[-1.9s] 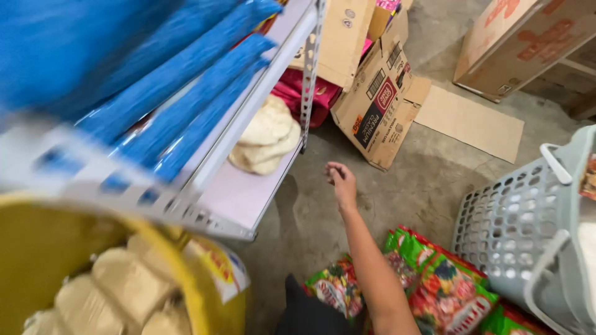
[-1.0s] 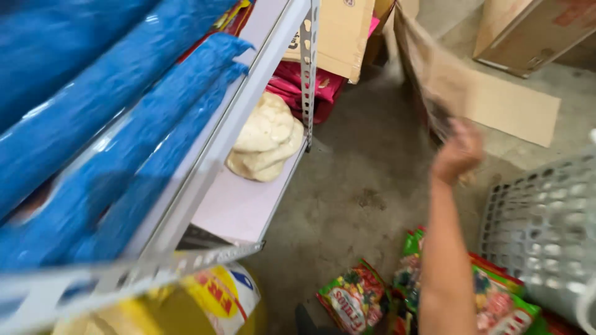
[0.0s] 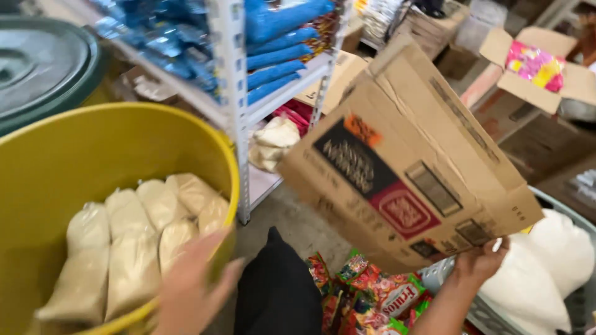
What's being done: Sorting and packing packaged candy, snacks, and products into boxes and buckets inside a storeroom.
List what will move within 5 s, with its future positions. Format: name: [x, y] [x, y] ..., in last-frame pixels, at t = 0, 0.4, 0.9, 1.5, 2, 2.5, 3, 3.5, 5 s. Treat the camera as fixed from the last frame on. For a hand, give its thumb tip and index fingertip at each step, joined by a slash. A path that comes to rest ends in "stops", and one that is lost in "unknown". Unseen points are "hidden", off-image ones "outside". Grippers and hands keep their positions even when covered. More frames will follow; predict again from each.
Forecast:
brown Great Taste cardboard box: [410, 163] [400, 207] [361, 263] [385, 208] [419, 207] [317, 224] [316, 240] [375, 276] outside
left hand: [256, 259]/[237, 218] [278, 265]/[272, 243] [287, 281]/[297, 279] [333, 273]/[325, 235] [307, 252]/[309, 246] [302, 224]/[301, 223] [354, 266]/[313, 202] [336, 268]/[336, 244] unknown
right hand: [498, 238]/[504, 228] [464, 240]/[457, 229] [423, 255]/[449, 244] [509, 213]/[520, 209] [547, 240]/[541, 222] [350, 275]/[367, 232] [367, 273]/[365, 257] [403, 279]/[408, 279] outside

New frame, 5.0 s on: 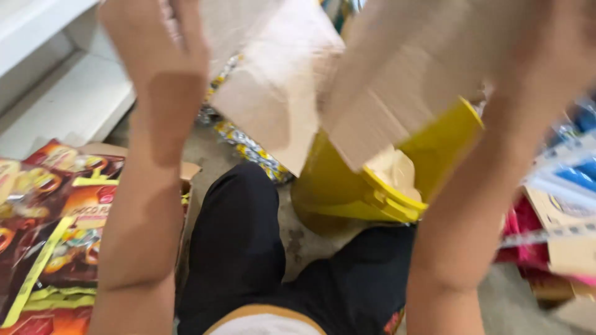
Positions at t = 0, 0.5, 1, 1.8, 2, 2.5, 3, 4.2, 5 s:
brown Great Taste cardboard box: [345, 74] [185, 85] [179, 55] [220, 89] [223, 97] [237, 157] [238, 158] [240, 161] [245, 177]
left hand: [189, 1]/[190, 8] [133, 59]/[126, 22] [128, 29]/outside [165, 101]/[153, 46] [174, 113]/[179, 89] [219, 193]/[224, 188] [241, 178]/[241, 171] [193, 147]/[197, 123] [204, 176]/[211, 148]
right hand: outside [220, 132]/[240, 93] [211, 137]/[217, 99] [280, 118]/[284, 85] [275, 118]/[273, 79] [288, 162]/[274, 140] [285, 162]/[271, 141] [285, 168]/[273, 151] [255, 45]/[277, 27]

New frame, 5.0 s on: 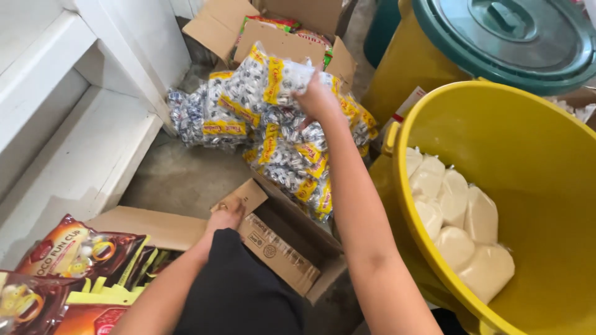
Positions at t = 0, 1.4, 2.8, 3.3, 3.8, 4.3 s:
left hand: [237, 239]/[243, 205] [296, 276]/[302, 265] [291, 275]/[297, 268] [301, 301]/[294, 292] [305, 279]/[305, 273] [292, 271]/[299, 260]
right hand: [293, 92]/[321, 62] [335, 280]/[352, 260] [311, 304]/[333, 262] [315, 302]/[333, 262] [328, 296]/[326, 273] [331, 258]/[338, 239]

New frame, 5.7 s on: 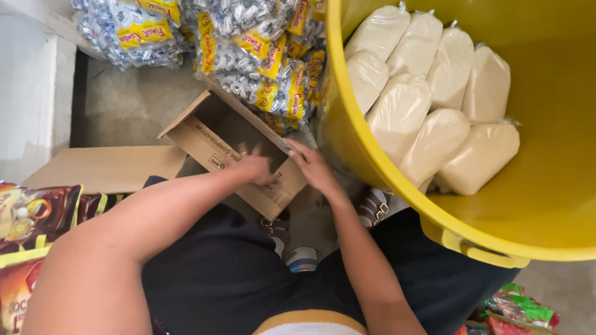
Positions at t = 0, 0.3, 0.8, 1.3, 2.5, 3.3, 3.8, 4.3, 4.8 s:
brown Great Taste cardboard box: [237, 149] [240, 145] [233, 158] [232, 141] [251, 146] [250, 134] [212, 162] [244, 172] [241, 137]
left hand: [281, 187]/[270, 162] [278, 181]/[279, 170] [267, 198]/[272, 195] [271, 171]/[257, 159] [203, 126]/[185, 111] [212, 141]/[195, 126] [215, 184]/[211, 164] [210, 156]/[208, 133] [274, 190]/[270, 185]
right hand: [291, 152]/[289, 139] [290, 144]/[287, 136] [257, 172]/[244, 147] [270, 154]/[264, 143] [282, 144]/[288, 127] [278, 121]/[287, 90] [298, 131]/[286, 135] [319, 165]/[317, 146] [318, 166]/[311, 170]

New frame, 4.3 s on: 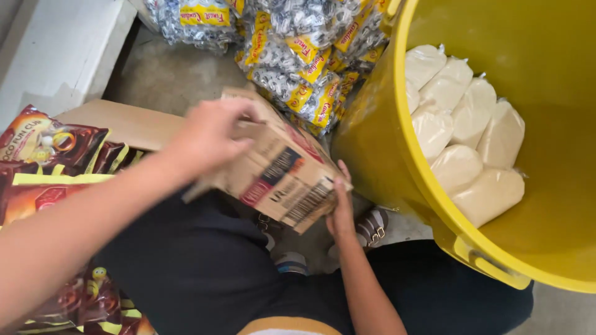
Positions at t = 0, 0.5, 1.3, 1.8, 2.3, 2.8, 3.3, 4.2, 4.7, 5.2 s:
brown Great Taste cardboard box: [270, 167] [262, 138] [266, 140] [270, 146] [249, 135] [244, 126] [251, 124] [218, 104] [217, 99] [218, 106]
left hand: [251, 142]/[255, 121] [285, 194]/[281, 190] [219, 173]/[238, 138] [243, 146]/[248, 142] [242, 158]/[241, 155] [228, 155]/[232, 152] [227, 149]/[232, 144] [213, 131]/[212, 129] [211, 127]/[213, 125] [222, 136]/[224, 132]
right hand: [338, 180]/[338, 163] [325, 185]/[316, 187] [300, 164]/[306, 132] [320, 162]/[309, 135] [287, 122]/[276, 108] [295, 146]/[298, 112] [305, 159]/[311, 130] [416, 195]/[446, 167] [407, 189]/[425, 162] [409, 186]/[428, 162]

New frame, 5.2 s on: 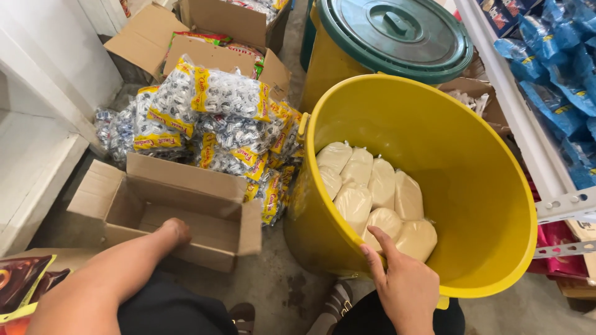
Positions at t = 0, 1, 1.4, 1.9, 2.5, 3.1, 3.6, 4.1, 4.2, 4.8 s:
brown Great Taste cardboard box: [175, 216] [175, 218] [176, 217] [225, 230] [221, 228] [230, 232] [229, 233] [231, 232] [231, 227] [153, 186]
left hand: [181, 245]/[182, 241] [190, 256]/[198, 248] [188, 256]/[196, 247] [235, 278]/[231, 275] [223, 266]/[223, 253] [172, 224]/[162, 196] [166, 212]/[163, 211] [168, 206]/[169, 204] [168, 201]/[169, 200] [83, 181]/[80, 182]
right hand: [364, 248]/[372, 226] [368, 251]/[375, 228] [368, 250]/[375, 227] [252, 271]/[256, 235] [270, 258]/[289, 234] [271, 261]/[287, 231] [276, 261]/[287, 230] [279, 259]/[289, 229] [278, 257]/[289, 228] [256, 262]/[264, 236]

